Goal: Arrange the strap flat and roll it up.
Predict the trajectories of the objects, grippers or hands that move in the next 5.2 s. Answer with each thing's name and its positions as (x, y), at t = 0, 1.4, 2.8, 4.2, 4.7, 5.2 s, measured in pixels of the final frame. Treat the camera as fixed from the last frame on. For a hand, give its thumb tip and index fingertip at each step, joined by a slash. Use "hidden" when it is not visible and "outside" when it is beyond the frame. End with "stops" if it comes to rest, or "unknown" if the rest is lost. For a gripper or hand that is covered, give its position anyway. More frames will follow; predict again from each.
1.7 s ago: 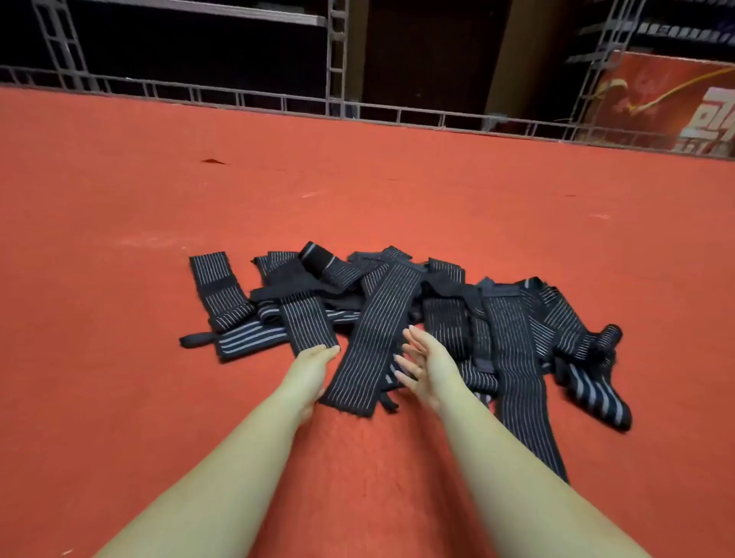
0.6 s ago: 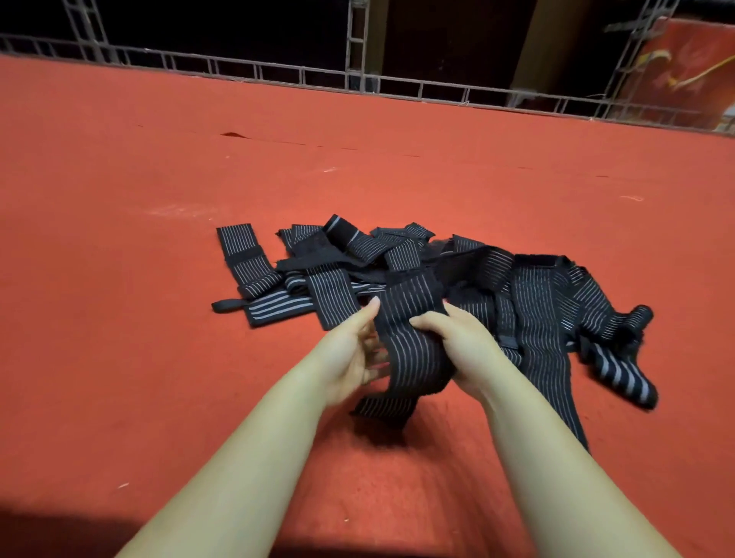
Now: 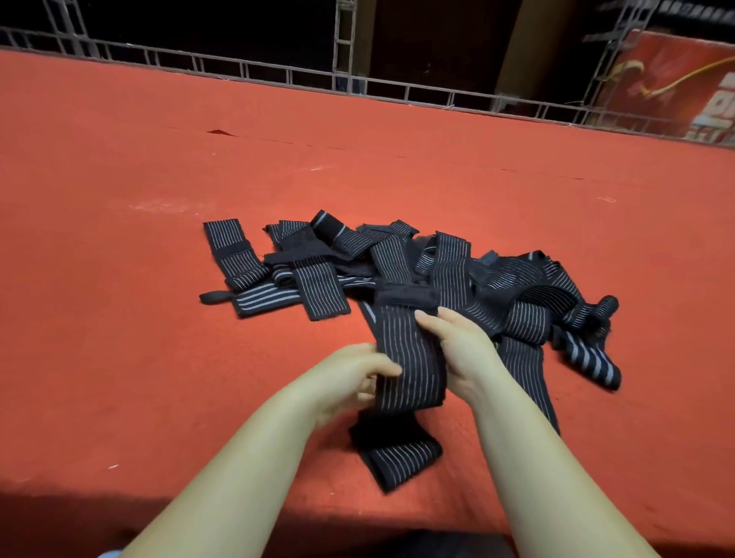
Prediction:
black pinstriped elastic strap: (410, 385) (388, 434) (374, 447) stops
black pinstriped strap with velcro patch: (488, 308) (488, 308) (488, 325) (395, 344) (348, 385) (319, 423)
left hand: (400, 369)/(413, 360) (348, 436)/(325, 406) (424, 349)/(417, 349) (386, 317)/(405, 304) (246, 376)/(251, 381) (252, 402)/(229, 416)
right hand: (411, 316)/(404, 314) (444, 429)/(461, 422) (433, 383)/(440, 369) (409, 333)/(364, 346) (357, 379)/(365, 379) (356, 415)/(375, 402)

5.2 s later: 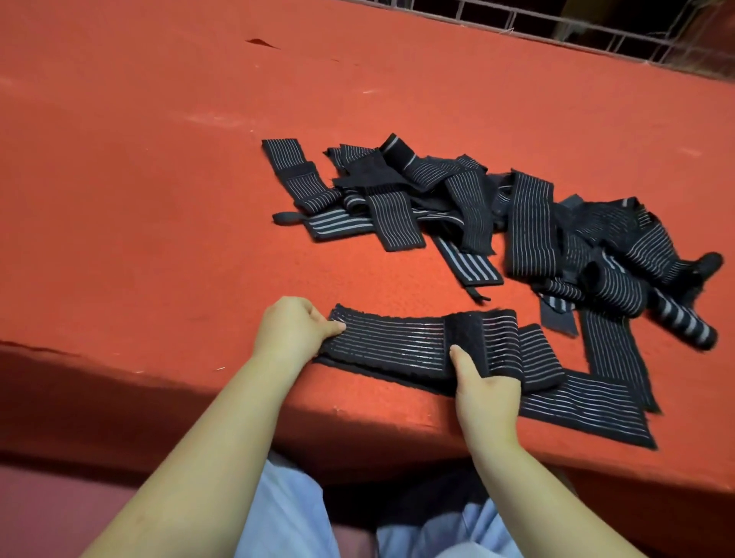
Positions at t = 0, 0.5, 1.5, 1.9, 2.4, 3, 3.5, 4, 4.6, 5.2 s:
black pinstriped elastic strap: (540, 400) (540, 400) (540, 400) (540, 400) (548, 412) (558, 426) outside (573, 466) (571, 449) (578, 469)
black pinstriped strap with velcro patch: (465, 343) (460, 348) (487, 371) (496, 379) (510, 380) (493, 389) (507, 471) (496, 432) (498, 425) (497, 433)
left hand: (346, 323)/(325, 333) (334, 322)/(321, 330) (335, 323)/(329, 327) (446, 349)/(441, 338) (509, 380)/(502, 373) (346, 325)/(333, 323) (484, 339)/(484, 336) (481, 328)/(480, 330) (469, 348)/(479, 334) (470, 349)/(484, 334)
right hand: (457, 344)/(473, 334) (453, 341)/(480, 327) (540, 365)/(549, 398) (540, 392)/(553, 404) (636, 415)/(680, 378) (481, 362)/(481, 357) (483, 369)/(486, 347) (498, 322)/(480, 334) (492, 347)/(489, 340) (495, 341)/(488, 344)

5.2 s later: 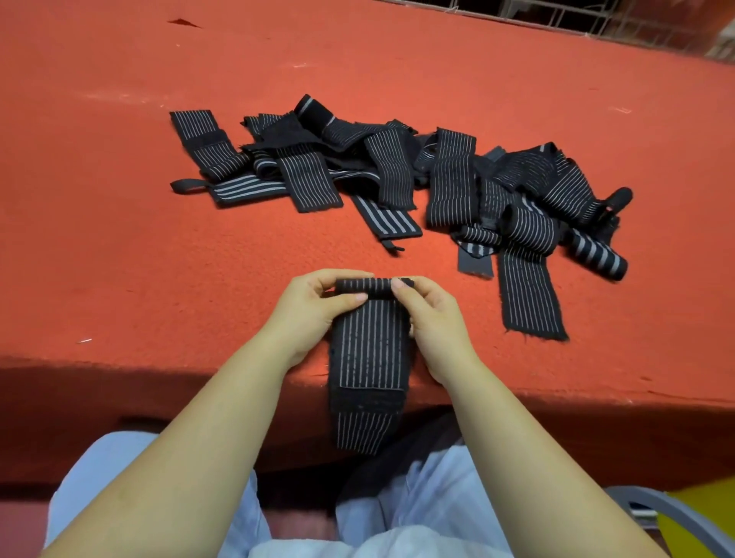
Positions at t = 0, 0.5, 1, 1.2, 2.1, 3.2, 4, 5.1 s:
black pinstriped elastic strap: (370, 362) (377, 340) (376, 333) (373, 329) (378, 287) (386, 310) (386, 329) (385, 328)
black pinstriped strap with velcro patch: (370, 368) (375, 361) (373, 356) (371, 355) (376, 334) (383, 354) (391, 373) hidden
left hand: (365, 296)/(374, 276) (365, 288)/(373, 271) (364, 295)/(374, 278) (359, 279)/(377, 276) (369, 279)/(379, 261) (392, 300)/(387, 299) (402, 340)/(408, 301) (411, 325)/(390, 310)
right hand: (388, 283)/(381, 287) (394, 291)/(392, 276) (401, 291)/(397, 268) (389, 286)/(387, 276) (390, 289)/(385, 245) (397, 305)/(395, 267) (414, 283)/(367, 320) (402, 283)/(392, 321)

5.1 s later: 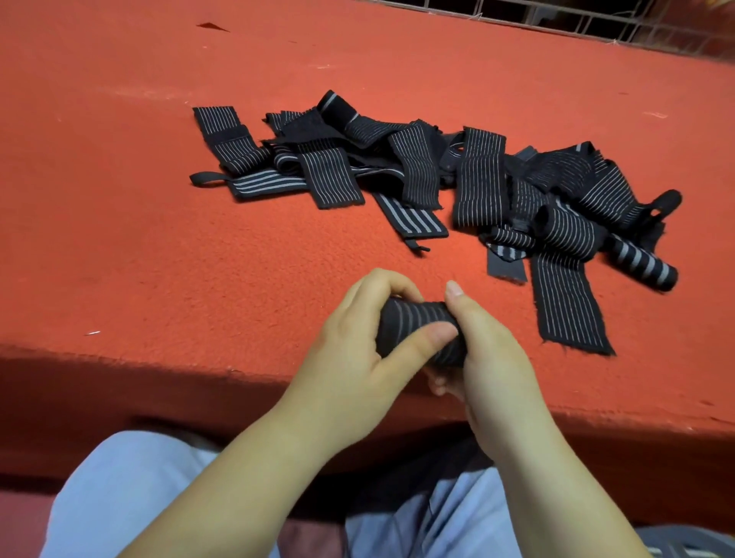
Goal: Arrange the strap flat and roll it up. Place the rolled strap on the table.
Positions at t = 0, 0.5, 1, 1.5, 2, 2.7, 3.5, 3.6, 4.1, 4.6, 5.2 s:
black pinstriped elastic strap: (420, 329) (425, 340) (431, 220) (492, 177) (631, 235) outside outside stops
black pinstriped strap with frayed end: (565, 270) (565, 270) (565, 270) (565, 270) (565, 270) (565, 270) (565, 270) (541, 276) (540, 277) (507, 277) (594, 272)
black pinstriped strap with gray velcro tab: hidden hidden hidden hidden hidden (517, 209) (517, 209) (517, 209) (517, 209) (498, 223) (490, 246)
left hand: (451, 327)/(423, 309) (434, 299)/(429, 296) (443, 223)/(430, 155) (502, 113)/(483, 121) (637, 222)/(659, 226) outside (565, 237)/(541, 220) (550, 242)/(521, 228) (540, 217)/(542, 235) (464, 218)/(479, 237) (428, 225)/(425, 228)
right hand: (436, 280)/(423, 324) (440, 307)/(423, 295) (454, 221)/(407, 253) (495, 157)/(469, 174) (648, 212)/(638, 231) outside (621, 253)/(617, 249) (591, 240)/(592, 236) (520, 268)/(523, 266) (480, 254)/(472, 238) (614, 246)/(606, 222)

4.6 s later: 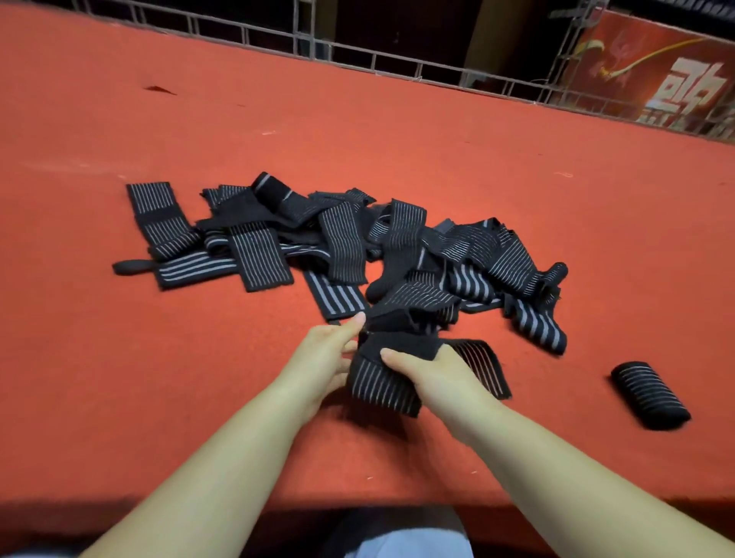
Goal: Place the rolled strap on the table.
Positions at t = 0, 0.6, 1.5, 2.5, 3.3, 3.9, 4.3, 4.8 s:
black pinstriped strap with frayed end: (413, 362) (486, 357) (418, 344) (343, 428) (343, 427) (339, 433) stops
black pinstriped strap with gray velcro tab: (413, 301) (410, 320) (396, 328) (396, 328) (396, 328) (400, 327) (407, 319) (402, 323)
left hand: (367, 317)/(379, 335) (346, 310)/(342, 315) (323, 353)/(329, 366) (187, 402)/(173, 386) (430, 445)/(434, 417) (338, 342)/(329, 347) (353, 339)/(347, 328) (356, 322)/(367, 319)
right hand: (379, 353)/(370, 340) (489, 342)/(479, 323) unknown

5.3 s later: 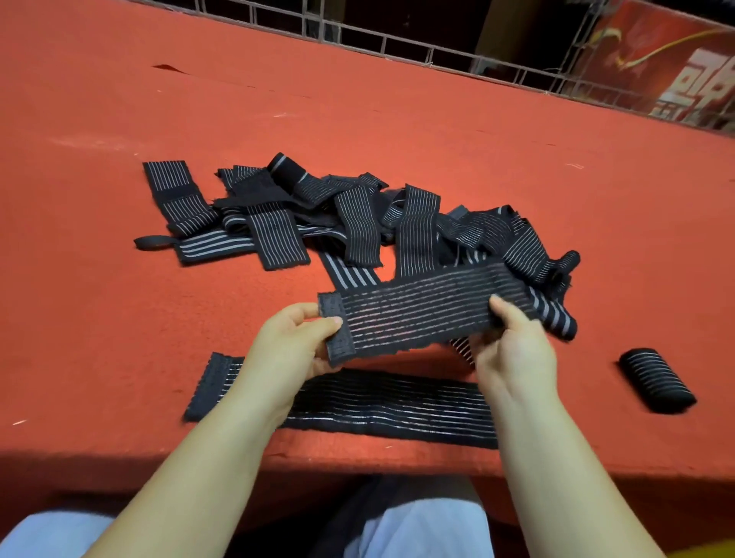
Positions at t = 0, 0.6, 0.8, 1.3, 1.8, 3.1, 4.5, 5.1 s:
black pinstriped strap with frayed end: (370, 406) (370, 406) (370, 406) (370, 406) (370, 406) (370, 406) (375, 485) (319, 458)
black pinstriped strap with gray velcro tab: (454, 301) (396, 344) (398, 331) (353, 335) (324, 366) (364, 397) (344, 474) (316, 448)
left hand: (338, 315)/(342, 300) (324, 297)/(324, 291) (324, 295)/(331, 294) (241, 358)/(237, 365) (208, 386)/(197, 399) (210, 395)/(187, 402) (243, 363)/(228, 369) (319, 362)/(326, 369)
right hand: (482, 296)/(493, 287) (431, 339)/(383, 340) (400, 349)/(346, 362) (359, 349)/(366, 346) (318, 379)/(315, 378) (452, 383)/(453, 411) (330, 424)/(358, 427) (327, 358)/(328, 376)

